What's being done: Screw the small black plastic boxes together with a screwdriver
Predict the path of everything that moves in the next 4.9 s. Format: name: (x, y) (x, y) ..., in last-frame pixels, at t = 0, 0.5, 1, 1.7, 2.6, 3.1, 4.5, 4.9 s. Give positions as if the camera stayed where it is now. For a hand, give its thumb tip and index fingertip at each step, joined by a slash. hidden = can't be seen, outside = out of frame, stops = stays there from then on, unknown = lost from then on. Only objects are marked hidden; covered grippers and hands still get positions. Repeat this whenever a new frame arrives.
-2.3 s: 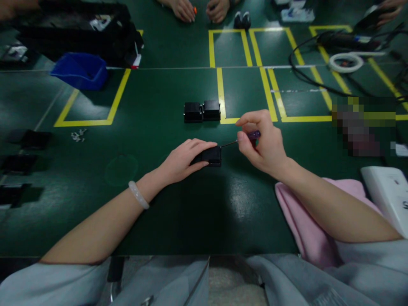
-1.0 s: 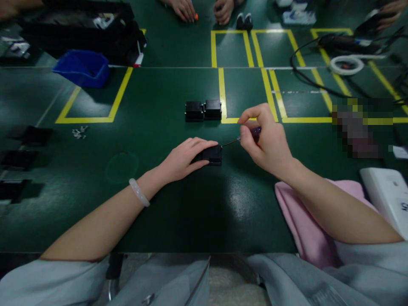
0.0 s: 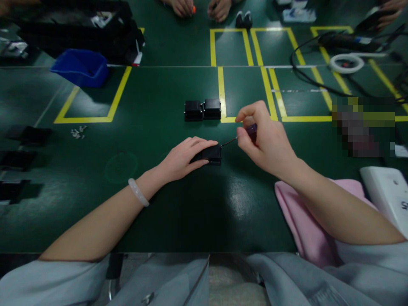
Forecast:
right hand: (241, 130)/(235, 122) (234, 133)/(233, 127) (235, 131)/(233, 128) (233, 132)/(234, 128) (240, 129)/(234, 121) (234, 130)/(233, 127) stops

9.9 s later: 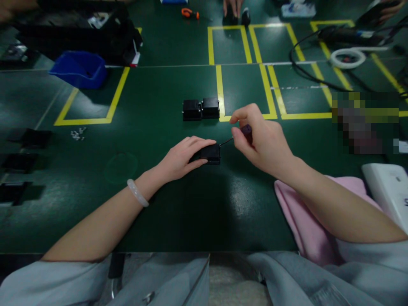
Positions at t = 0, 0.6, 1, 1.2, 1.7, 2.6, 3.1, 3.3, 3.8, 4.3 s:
right hand: (235, 130)/(230, 123) (230, 133)/(232, 134) (234, 131)/(232, 127) (233, 130)/(232, 128) (235, 129)/(231, 123) (236, 130)/(232, 125) (233, 131)/(232, 131) (233, 131)/(233, 128) (234, 130)/(233, 130) (233, 130)/(235, 131)

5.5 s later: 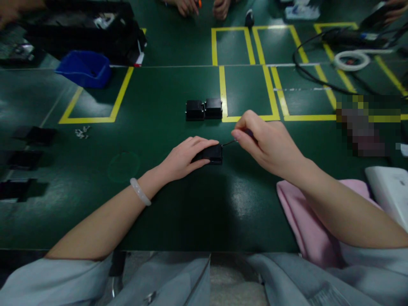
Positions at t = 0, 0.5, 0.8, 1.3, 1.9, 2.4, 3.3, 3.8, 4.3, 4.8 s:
right hand: (234, 133)/(236, 134) (237, 134)/(235, 131) (234, 133)/(237, 132) (240, 132)/(235, 126) (237, 134)/(236, 131) (237, 135)/(236, 129) (238, 133)/(236, 129) (241, 133)/(232, 119) (239, 135)/(234, 127) (236, 133)/(236, 130)

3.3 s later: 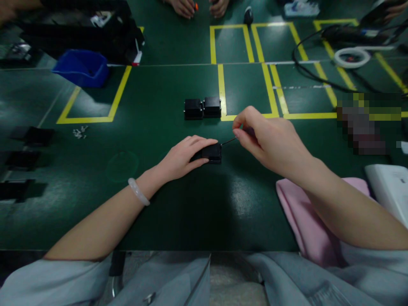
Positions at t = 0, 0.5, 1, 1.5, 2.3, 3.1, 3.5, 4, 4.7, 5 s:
right hand: (237, 131)/(235, 128) (239, 132)/(230, 117) (237, 134)/(233, 125) (235, 132)/(235, 129) (237, 132)/(234, 127) (239, 132)/(233, 121) stops

